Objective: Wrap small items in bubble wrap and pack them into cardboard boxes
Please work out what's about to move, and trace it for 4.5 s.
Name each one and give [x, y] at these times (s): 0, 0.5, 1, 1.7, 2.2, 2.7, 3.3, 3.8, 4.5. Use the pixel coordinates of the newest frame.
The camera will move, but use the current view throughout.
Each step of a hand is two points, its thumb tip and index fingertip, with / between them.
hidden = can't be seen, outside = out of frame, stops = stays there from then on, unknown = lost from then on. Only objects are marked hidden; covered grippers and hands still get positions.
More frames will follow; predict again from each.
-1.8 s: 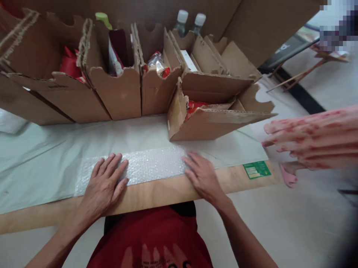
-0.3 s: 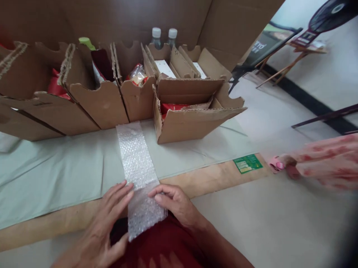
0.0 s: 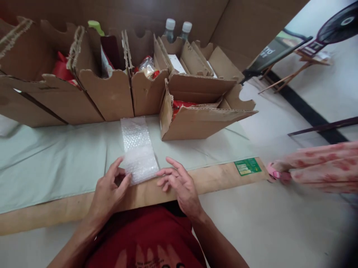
clear bubble wrap strip: [139, 153] [138, 155] [136, 153] [136, 166] [138, 158] [147, 176] [238, 89] hidden hidden
cardboard box with snack packets: [202, 112] [202, 112] [202, 112] [202, 112] [202, 112] [202, 112] [203, 120] [204, 119] [197, 113]
left hand: [128, 173]/[124, 159] [133, 184]/[134, 170] [131, 173]/[128, 162] [127, 177]/[126, 164] [120, 173]/[114, 160] [144, 178]/[140, 170] [178, 133]/[191, 129] [178, 134]/[192, 129] [189, 129]/[174, 107]
right hand: [167, 176]/[161, 162] [149, 177]/[143, 176] [146, 176]/[141, 170] [139, 175]/[136, 164] [140, 163]/[137, 156] [157, 178]/[154, 170] [249, 87]/[243, 89] [167, 109]/[181, 109] [226, 125]/[222, 113]

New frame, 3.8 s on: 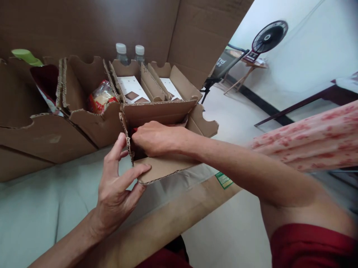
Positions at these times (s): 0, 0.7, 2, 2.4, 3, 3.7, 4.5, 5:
cardboard box with snack packets: [168, 145] [164, 136] [56, 169] [112, 186] [179, 144] [222, 116] [216, 98] [216, 98]
cardboard box with white carton: [175, 83] [175, 83] [175, 83] [175, 83] [175, 83] [175, 83] [175, 83] [191, 132]
left hand: [139, 172]/[150, 168] [151, 162]/[134, 135] [36, 211]/[44, 169] [100, 237]/[92, 202] [175, 238]/[177, 215] [169, 201]/[175, 189] [167, 198]/[175, 191] [149, 179]/[145, 161]
right hand: [126, 139]/[140, 139] [191, 149]/[187, 131] [142, 182]/[148, 151] [159, 187]/[159, 156] unknown

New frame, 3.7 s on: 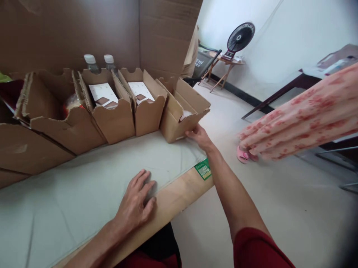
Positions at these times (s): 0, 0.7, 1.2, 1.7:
cardboard box with snack packets: [182, 109] [167, 93] stops
cardboard box with white carton: [144, 101] [144, 101] [153, 128] [192, 162]
left hand: [149, 196]/[154, 184] [147, 194]/[154, 186] [126, 176]/[121, 160] [151, 172]/[143, 147]
right hand: [183, 132]/[185, 124] [169, 114]/[168, 103] [172, 148]/[168, 146] [209, 195]/[214, 179]

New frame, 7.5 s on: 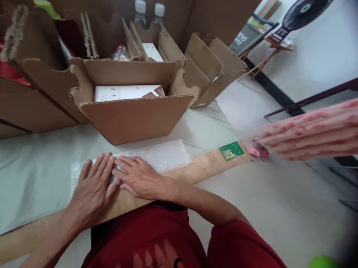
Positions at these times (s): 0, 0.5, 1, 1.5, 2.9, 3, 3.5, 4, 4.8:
clear bubble wrap strip: [134, 165] [131, 166] [128, 166] [120, 179] [92, 160] [94, 160] [91, 166] [94, 167] [97, 171]
left hand: [120, 179]/[118, 155] [132, 179]/[133, 157] [79, 186]/[74, 174] [58, 169]/[55, 170] [84, 182]/[76, 163] [84, 182]/[76, 164] [85, 194]/[87, 181] [85, 195]/[88, 183] [82, 179]/[80, 169]
right hand: [121, 183]/[115, 172] [183, 162]/[176, 150] [174, 150]/[168, 144] [168, 171]/[166, 167] [119, 186]/[109, 175] [118, 188]/[106, 182] [109, 182]/[102, 177] [107, 185]/[101, 177] [107, 185]/[101, 174]

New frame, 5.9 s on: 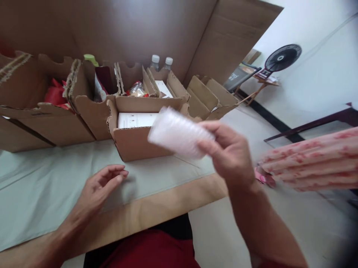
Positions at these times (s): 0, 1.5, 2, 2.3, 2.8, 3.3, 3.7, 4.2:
cardboard box with white carton: [151, 130] [154, 131] [172, 119] [116, 145] [211, 151] [215, 145] [211, 133] [193, 108]
clear bubble wrap strip: [180, 136] [236, 149] [236, 149] [236, 149] [236, 149] [236, 149] [236, 149] hidden
left hand: [121, 176]/[122, 171] [140, 158]/[129, 141] [144, 168]/[128, 143] [113, 183]/[93, 161] [178, 170]/[172, 144] [193, 164]/[185, 141] [196, 174]/[193, 149] [190, 172]/[190, 150]
right hand: [191, 136]/[188, 129] [178, 145]/[179, 135] [198, 149]/[200, 139] [173, 161]/[175, 150] [224, 172]/[227, 167] unknown

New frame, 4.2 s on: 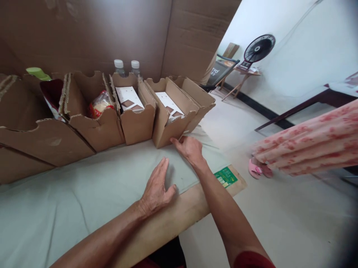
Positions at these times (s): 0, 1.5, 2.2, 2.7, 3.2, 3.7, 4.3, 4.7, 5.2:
cardboard box with white carton: [133, 109] [184, 172] [100, 149] [82, 157] stops
wide bubble wrap sheet: hidden hidden outside outside outside [68, 250] [83, 242] [93, 237] [104, 237]
left hand: [171, 185]/[169, 159] [143, 201]/[133, 171] [52, 200]/[52, 182] outside outside [59, 263]/[50, 246] outside [42, 257]/[55, 243] outside/[62, 215]
right hand: [171, 139]/[178, 144] [203, 200]/[206, 190] [140, 171]/[144, 161] [142, 165]/[149, 160] [148, 172]/[151, 164] [106, 229]/[113, 195] [137, 208]/[127, 198] [139, 213]/[127, 214] [139, 195]/[139, 196]

